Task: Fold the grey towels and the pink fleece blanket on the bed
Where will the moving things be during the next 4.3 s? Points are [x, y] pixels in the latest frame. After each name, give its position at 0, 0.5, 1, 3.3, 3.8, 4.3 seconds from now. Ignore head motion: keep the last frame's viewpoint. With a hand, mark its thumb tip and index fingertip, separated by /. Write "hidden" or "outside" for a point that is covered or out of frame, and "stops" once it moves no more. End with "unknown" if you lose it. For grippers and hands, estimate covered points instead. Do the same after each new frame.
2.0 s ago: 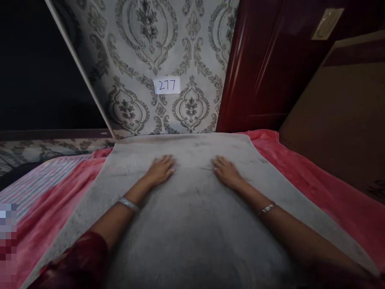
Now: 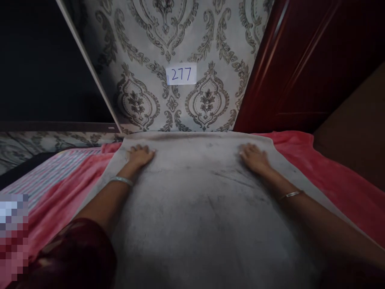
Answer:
grey towel: [199, 201] [199, 201] [199, 201] [210, 209] [210, 209] [199, 212]
left hand: [157, 151]/[150, 148] [156, 174]/[155, 163] unknown
right hand: [239, 153]/[239, 148] [250, 173]/[249, 165] [285, 201]/[282, 187] [300, 171]/[296, 164] unknown

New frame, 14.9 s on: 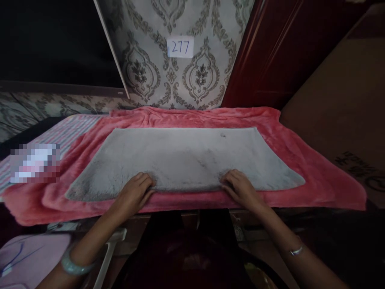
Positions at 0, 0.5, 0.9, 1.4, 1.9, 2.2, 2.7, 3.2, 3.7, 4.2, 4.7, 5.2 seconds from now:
left hand: [153, 189]/[152, 190] [139, 193]/[146, 188] [140, 179]/[148, 176] [174, 139]/[174, 136] [153, 141]/[152, 139] [115, 158]/[115, 157] [125, 185]/[126, 179] [116, 199]/[116, 197] [110, 200]/[111, 202] [142, 153]/[145, 149] [159, 132]/[160, 132] [160, 129]/[161, 131]
right hand: [223, 184]/[223, 185] [233, 188]/[227, 186] [234, 172]/[228, 169] [207, 140]/[203, 135] [198, 143]/[194, 138] [197, 146]/[193, 141] [188, 157]/[183, 155] [146, 201]/[144, 195] [145, 201]/[143, 200] [162, 173]/[156, 164] [204, 133]/[202, 131] [205, 130]/[204, 131]

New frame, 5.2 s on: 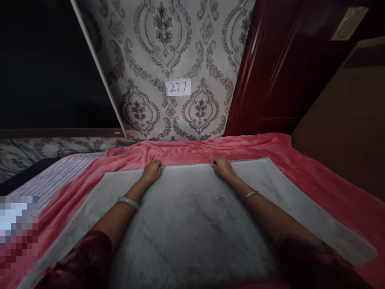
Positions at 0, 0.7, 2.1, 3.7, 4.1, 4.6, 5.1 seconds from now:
grey towel: [192, 217] [192, 210] [197, 213] [187, 209] [189, 214] [194, 216] [190, 218]
left hand: [162, 167]/[162, 169] [162, 165]/[160, 167] [202, 182]/[204, 171] [108, 170]/[106, 178] unknown
right hand: [213, 164]/[212, 165] [215, 161]/[214, 162] [243, 170]/[240, 162] unknown

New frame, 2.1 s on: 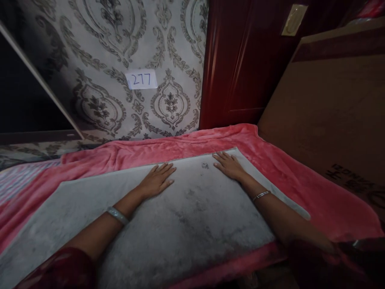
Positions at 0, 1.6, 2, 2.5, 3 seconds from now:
left hand: [173, 181]/[176, 169] [59, 183]/[59, 192] unknown

